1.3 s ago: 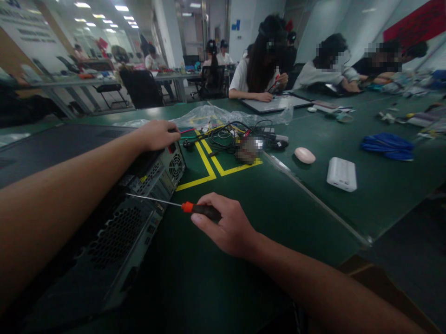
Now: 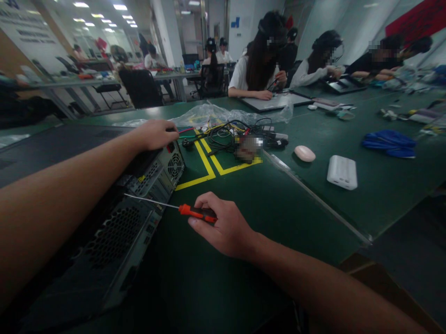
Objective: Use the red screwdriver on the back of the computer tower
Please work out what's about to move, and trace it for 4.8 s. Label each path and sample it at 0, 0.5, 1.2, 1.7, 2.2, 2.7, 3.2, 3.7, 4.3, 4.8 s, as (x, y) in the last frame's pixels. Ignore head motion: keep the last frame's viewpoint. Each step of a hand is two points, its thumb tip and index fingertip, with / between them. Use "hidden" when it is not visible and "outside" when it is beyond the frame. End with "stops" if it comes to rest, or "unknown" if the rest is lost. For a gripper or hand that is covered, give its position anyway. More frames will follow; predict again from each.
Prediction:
right hand: (189, 222)/(195, 213) (186, 215)/(192, 209) (193, 218)/(198, 210) (192, 217)/(198, 209) (189, 225)/(198, 208) (191, 220)/(200, 210) (191, 220)/(200, 211) (192, 211)/(196, 212) (191, 222)/(198, 211) (190, 221)/(197, 212)

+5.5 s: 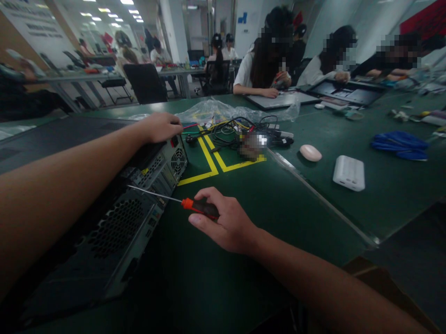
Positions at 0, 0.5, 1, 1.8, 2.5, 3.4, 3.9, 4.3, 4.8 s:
right hand: (188, 217)/(195, 206) (195, 216)/(199, 207) (194, 215)/(198, 207) (194, 217)/(199, 206) (197, 215)/(201, 207) (190, 221)/(199, 206) (195, 216)/(201, 208) stops

